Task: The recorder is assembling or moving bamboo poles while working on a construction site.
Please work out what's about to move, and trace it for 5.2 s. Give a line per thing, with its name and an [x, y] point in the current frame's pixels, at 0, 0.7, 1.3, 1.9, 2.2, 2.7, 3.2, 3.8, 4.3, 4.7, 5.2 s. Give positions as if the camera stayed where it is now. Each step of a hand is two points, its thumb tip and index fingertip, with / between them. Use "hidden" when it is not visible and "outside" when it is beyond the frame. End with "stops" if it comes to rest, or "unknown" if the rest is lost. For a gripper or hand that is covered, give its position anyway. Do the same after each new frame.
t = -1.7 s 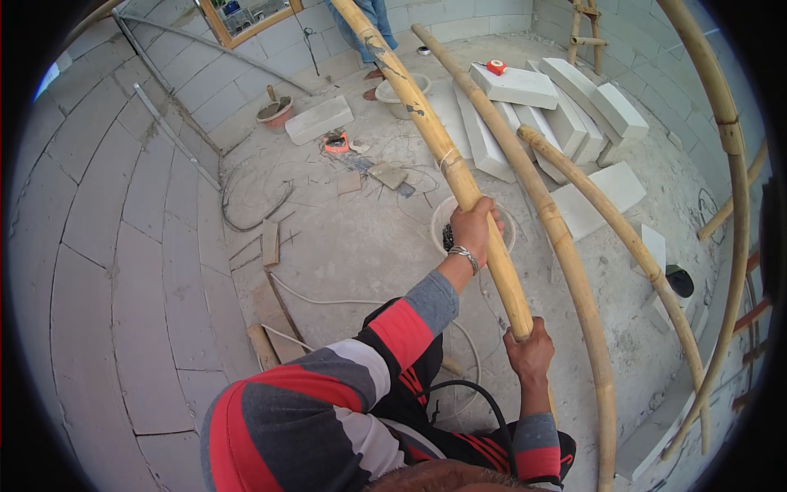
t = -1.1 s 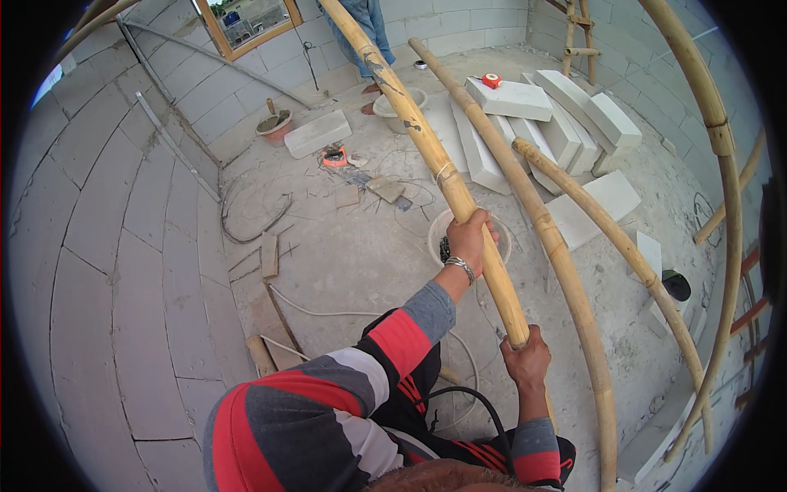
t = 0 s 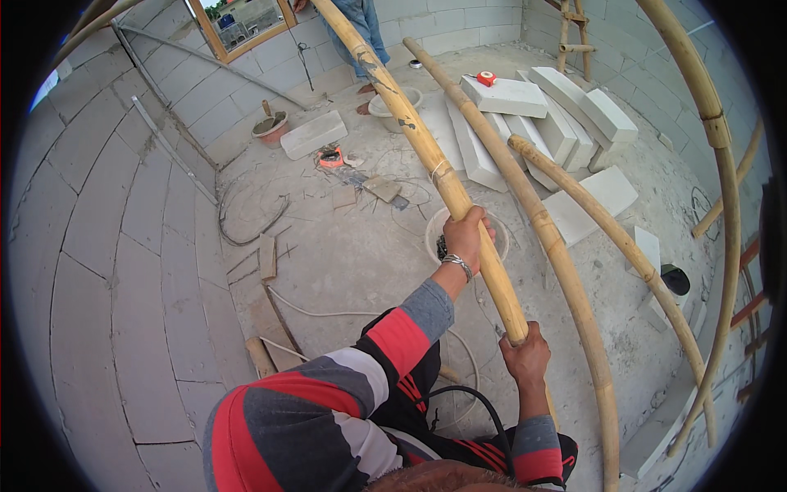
left hand: [482, 206]/[480, 210] [482, 204]/[481, 209] [466, 189]/[467, 196] [439, 173]/[444, 180] [438, 173]/[444, 179] [444, 178]/[448, 185] [442, 177]/[448, 184] [443, 178]/[446, 184] [450, 181]/[452, 190] [460, 185]/[461, 194] [483, 205]/[481, 211]

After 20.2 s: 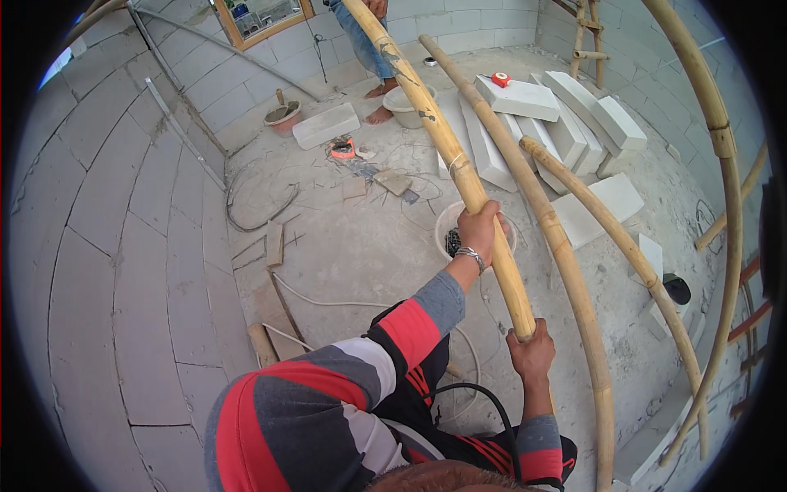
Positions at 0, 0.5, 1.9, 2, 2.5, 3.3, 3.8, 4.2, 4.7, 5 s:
left hand: [497, 199]/[495, 204] [498, 201]/[496, 204] [491, 196]/[488, 200] [488, 194]/[485, 198] [418, 247]/[416, 254] [385, 340]/[386, 341] [415, 347]/[384, 295] [378, 373]/[335, 324] [365, 455]/[323, 411] [290, 491]/[280, 476]
right hand: [513, 330]/[531, 324] [514, 330]/[531, 324] [506, 330]/[530, 308] [506, 329]/[530, 307] [508, 343]/[533, 317] [475, 376]/[482, 367] [475, 370]/[480, 357] [442, 405]/[448, 400] [577, 471]/[564, 477] outside

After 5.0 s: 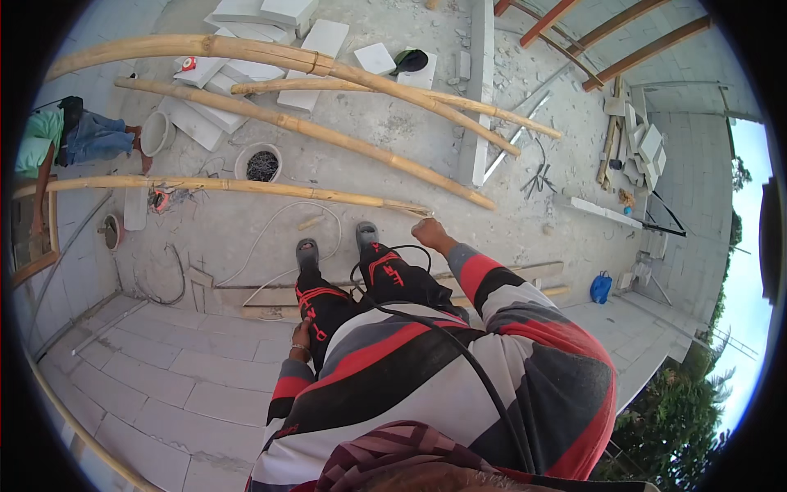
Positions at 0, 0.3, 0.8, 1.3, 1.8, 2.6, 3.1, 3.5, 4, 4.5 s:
long thick yellow bamboo pole: [81, 430] [81, 430] outside outside [116, 476] [132, 482] [115, 480] hidden hidden hidden
left hand: [309, 316]/[309, 321] [264, 332]/[255, 332] outside outside outside outside outside outside outside [185, 489]/outside
right hand: [410, 232]/[415, 232] [439, 230]/[442, 228] [300, 166]/[310, 165] [134, 228]/[141, 236] [90, 357]/[93, 366] [78, 397]/[84, 424] [74, 415]/[84, 433] [74, 405]/[86, 428] [155, 291]/[160, 284] [180, 186]/[189, 183]

